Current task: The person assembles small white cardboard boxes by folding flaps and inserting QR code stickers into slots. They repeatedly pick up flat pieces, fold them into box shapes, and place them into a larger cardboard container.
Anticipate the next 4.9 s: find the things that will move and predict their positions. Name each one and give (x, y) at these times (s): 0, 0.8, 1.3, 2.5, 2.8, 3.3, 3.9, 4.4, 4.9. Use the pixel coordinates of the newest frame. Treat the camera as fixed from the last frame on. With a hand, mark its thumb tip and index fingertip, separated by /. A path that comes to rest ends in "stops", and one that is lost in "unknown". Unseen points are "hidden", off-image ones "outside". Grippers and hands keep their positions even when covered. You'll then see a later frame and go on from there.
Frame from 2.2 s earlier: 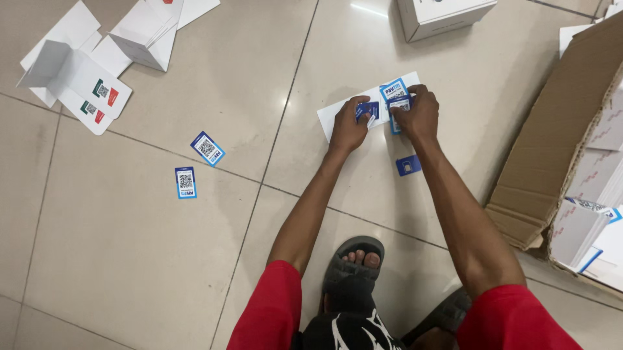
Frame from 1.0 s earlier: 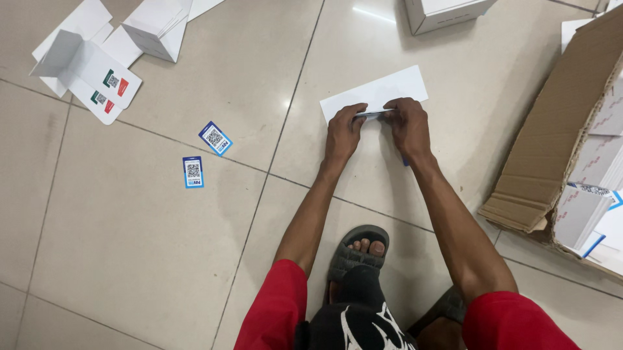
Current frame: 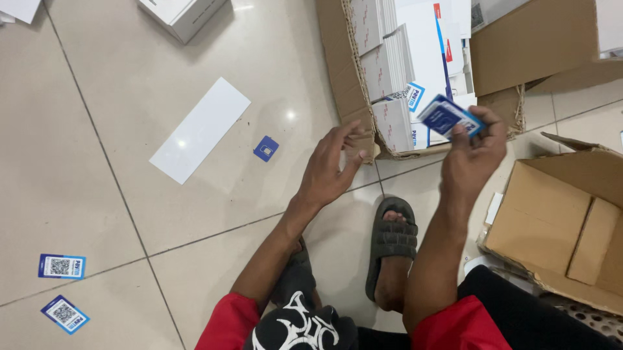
stack of blue QR cards: (451, 118) (399, 127) stops
single white card strip: (200, 130) (206, 124) (209, 134) (448, 48) (387, 41) hidden hidden hidden hidden
blue Paytm QR card: (65, 314) (65, 314) (65, 314) (65, 314) (65, 314) (65, 314) (58, 287) (66, 284) (66, 284)
left hand: (364, 153)/(356, 121) (206, 160)/(190, 148) (214, 175)/(174, 159) (351, 142)/(343, 105) (309, 146)/(305, 130) (171, 236)/(129, 244) (54, 291)/(11, 324) outside outside
right hand: (457, 127)/(472, 111) (250, 164)/(263, 126) (250, 150)/(256, 140) (412, 101)/(459, 75) (390, 74)/(412, 47) (366, 78)/(370, 59) (168, 256)/(137, 218) (67, 182)/(36, 151) (69, 177)/(48, 148)

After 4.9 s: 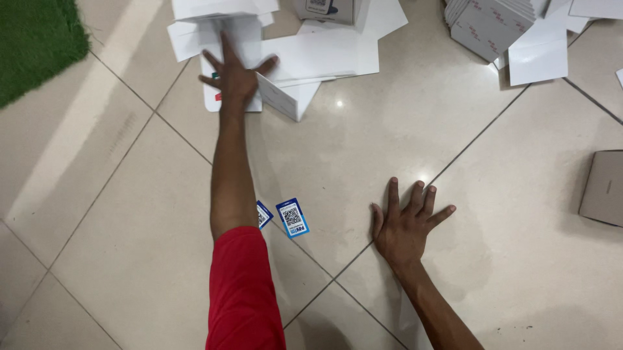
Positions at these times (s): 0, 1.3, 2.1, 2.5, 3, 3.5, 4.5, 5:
folded white QR stand: (209, 63) (341, 269) (349, 279) stops
folded white QR stand: (243, 53) (371, 272) (384, 313) stops
folded white QR stand: (290, 89) (434, 309) (453, 316) stops
stack of white card strips: (311, 55) (432, 274) (455, 313) (454, 322) (445, 320) (456, 336) (438, 320) outside
stack of white card strips: hidden (515, 338) outside stops
left hand: (279, 61)/(220, 29) (380, 251)/(371, 223) (398, 285)/(423, 270) (404, 305)/(438, 304) (391, 314)/(419, 288) (402, 313)/(424, 312) (377, 292)/(396, 287) outside
right hand: (373, 205)/(396, 180) outside outside outside outside outside outside unknown

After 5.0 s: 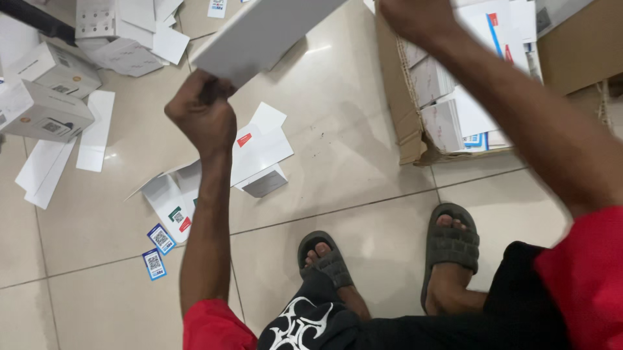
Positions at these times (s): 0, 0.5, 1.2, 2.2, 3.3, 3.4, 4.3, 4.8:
folded white QR stand: (192, 187) (192, 187) (192, 187) (194, 183) (203, 171) stops
stack of white card strips: (268, 34) outside outside hidden hidden hidden hidden hidden
stack of white card strips: (261, 148) (261, 148) (261, 148) (261, 148) (274, 141) (277, 142) (287, 153) (266, 126)
left hand: (218, 83)/(225, 73) outside outside (248, 168)/(224, 151) (281, 175)/(260, 129) (281, 173)/(262, 133) (280, 168)/(268, 144) (256, 136)/(240, 123)

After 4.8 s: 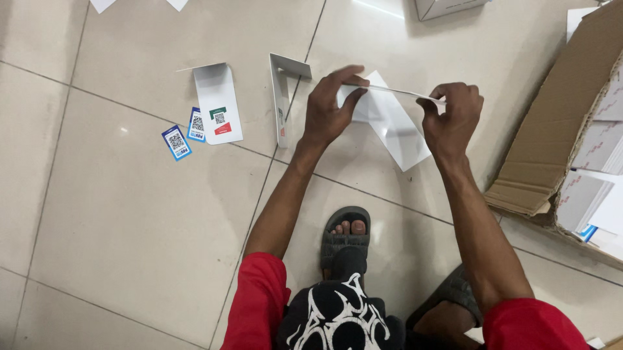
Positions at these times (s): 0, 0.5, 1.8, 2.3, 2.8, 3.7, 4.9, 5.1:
blue Paytm QR card: (197, 124) (197, 124) (197, 124) (197, 124) (197, 124) (197, 124) (226, 90) (254, 117)
folded white QR stand: (218, 104) (218, 104) (218, 104) (218, 104) (218, 104) (218, 104) (259, 69) (286, 81)
folded white QR stand: (365, 105) (365, 105) (365, 105) (365, 105) (365, 105) (365, 105) outside (399, 3)
stack of white card strips: (394, 92) (410, 132) (398, 127) (567, 24) outside outside hidden hidden
left hand: (363, 94)/(360, 70) (369, 140)/(369, 126) (357, 123)/(355, 103) (480, 33)/(483, 1) outside (343, 73)/(332, 34) (289, 98)/(238, 71) (318, 106)/(269, 87)
right hand: (419, 101)/(433, 96) (430, 135)/(448, 120) (418, 138)/(411, 121) outside outside outside (406, 43)/(443, 11) (399, 53)/(442, 22)

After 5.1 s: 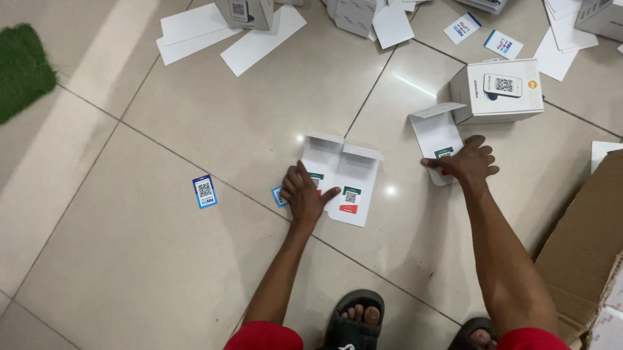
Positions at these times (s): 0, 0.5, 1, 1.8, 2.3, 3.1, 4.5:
blue Paytm QR card: (279, 195) (330, 230) stops
folded white QR stand: (317, 170) (339, 198) (352, 211) (382, 211) (411, 209) (416, 223) outside
folded white QR stand: (354, 185) (354, 185) (354, 185) (383, 210) (409, 207) (417, 226) outside
folded white QR stand: (439, 142) (440, 243) (392, 240) (386, 212) (410, 208) (417, 225) outside
left hand: (339, 192)/(298, 164) (349, 205)/(317, 185) (344, 187)/(335, 160) (350, 194)/(360, 177) (376, 214)/(378, 190) (381, 228)/(379, 192) outside
right hand: (424, 163)/(468, 147) (418, 240)/(448, 242) (392, 246)/(426, 227) (400, 190)/(403, 173) (399, 190)/(406, 171) (397, 209)/(397, 190) outside

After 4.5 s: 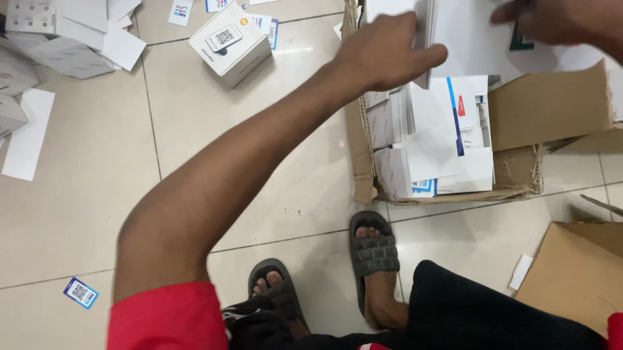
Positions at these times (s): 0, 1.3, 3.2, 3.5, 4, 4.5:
folded white QR stand: (487, 37) (409, 72) stops
folded white QR stand: (487, 37) (409, 72) stops
folded white QR stand: (487, 37) (409, 72) stops
bunch of white card strips: hidden hidden (128, 55) (129, 71) (172, 94) (183, 131)
left hand: (442, 49)/(411, 45) (150, 176)/(152, 172) (141, 96)/(93, 82) (142, 99)/(94, 90) (170, 118)/(131, 108) (214, 162)/(188, 137)
right hand: (503, 17)/(493, 4) (399, 1)/outside unknown

